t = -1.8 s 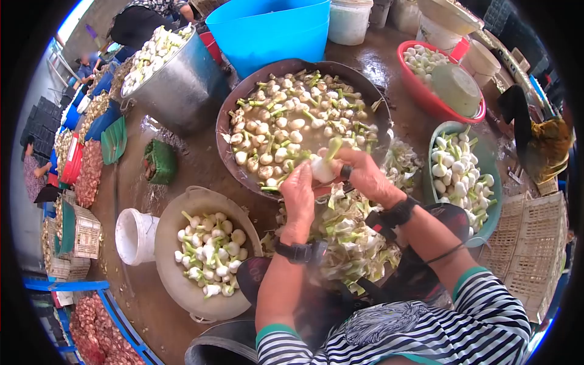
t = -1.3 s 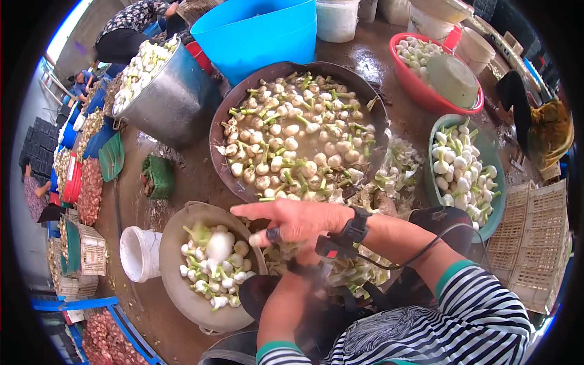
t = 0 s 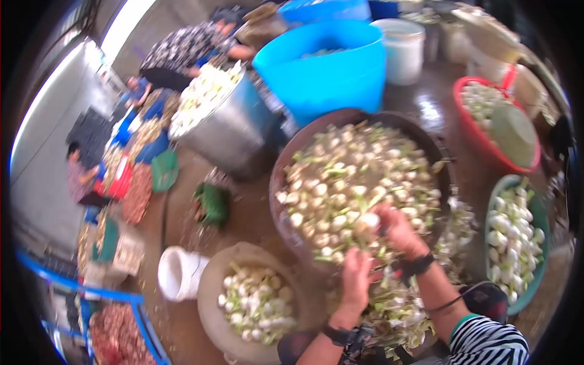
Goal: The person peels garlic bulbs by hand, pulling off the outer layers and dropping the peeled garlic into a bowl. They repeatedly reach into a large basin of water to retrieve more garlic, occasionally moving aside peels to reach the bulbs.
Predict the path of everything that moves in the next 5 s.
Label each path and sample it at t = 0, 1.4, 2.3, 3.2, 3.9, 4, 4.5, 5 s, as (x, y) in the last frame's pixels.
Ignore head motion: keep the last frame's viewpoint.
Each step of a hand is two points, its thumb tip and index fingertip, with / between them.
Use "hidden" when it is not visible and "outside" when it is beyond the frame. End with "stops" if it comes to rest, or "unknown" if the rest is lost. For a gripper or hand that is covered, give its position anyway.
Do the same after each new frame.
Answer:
white garlic bulb with green stem: (368, 224) (385, 282) (357, 288) (354, 287) (238, 300) (233, 310) hidden hidden
left hand: (366, 255)/(365, 247) (382, 266)/(385, 263) (345, 265)/(358, 252) (333, 263)/(359, 270) (226, 296)/(248, 272) (237, 292)/(259, 273) (368, 273)/(373, 268) (356, 257)/(346, 245)
right hand: (373, 228)/(368, 215) (405, 279)/(398, 269) (391, 287)/(387, 270) (378, 300)/(372, 273) (377, 316)/(362, 309) (374, 311)/(360, 306) (371, 169)/(376, 168) (354, 197)/(346, 194)

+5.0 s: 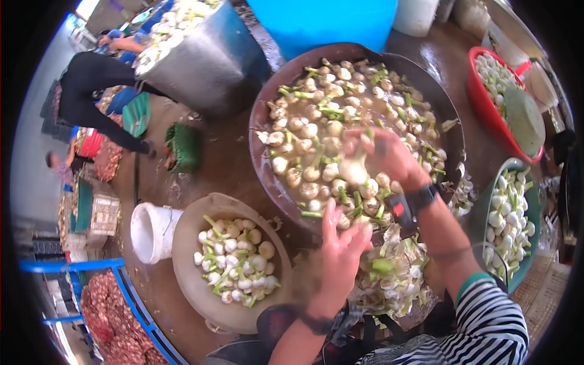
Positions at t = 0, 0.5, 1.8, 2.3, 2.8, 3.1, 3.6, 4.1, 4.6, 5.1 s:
white garlic bulb with green stem: (353, 170) (348, 245) (371, 256) (339, 267) (350, 262) (322, 256) hidden hidden hidden hidden
white garlic bulb with green stem: hidden hidden hidden hidden hidden hidden hidden hidden (333, 223) (383, 254)
left hand: (364, 227)/(350, 207) (371, 248)/(338, 226) (363, 238)/(366, 227) (314, 251)/(338, 217) (327, 232)/(358, 232) (300, 241)/(336, 242) (230, 267)/(254, 247) (365, 235)/(370, 225) (315, 214)/(333, 204) (398, 269)/(372, 232)
right hand: (362, 144)/(351, 139) (362, 222)/(360, 229) (384, 265)/(373, 257) (398, 277)/(392, 268) (405, 254)/(399, 268) (396, 286)/(385, 280) (366, 245)/(355, 243) (329, 152)/(325, 138) (354, 240)/(332, 212) (404, 237)/(387, 231)

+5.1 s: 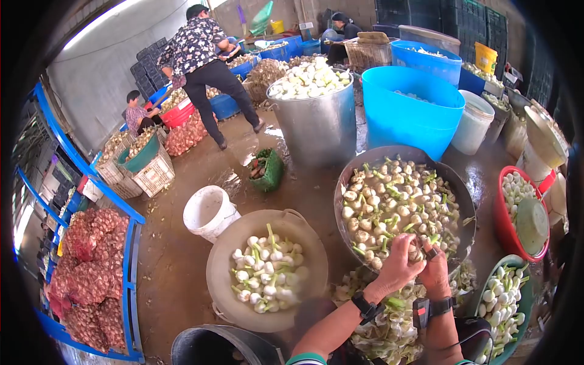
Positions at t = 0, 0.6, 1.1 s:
left hand: (421, 263)/(412, 234) (415, 264)/(412, 230) (399, 237)/(404, 245)
right hand: (427, 241)/(418, 239) (426, 248)/(419, 242) (426, 252)/(422, 245)

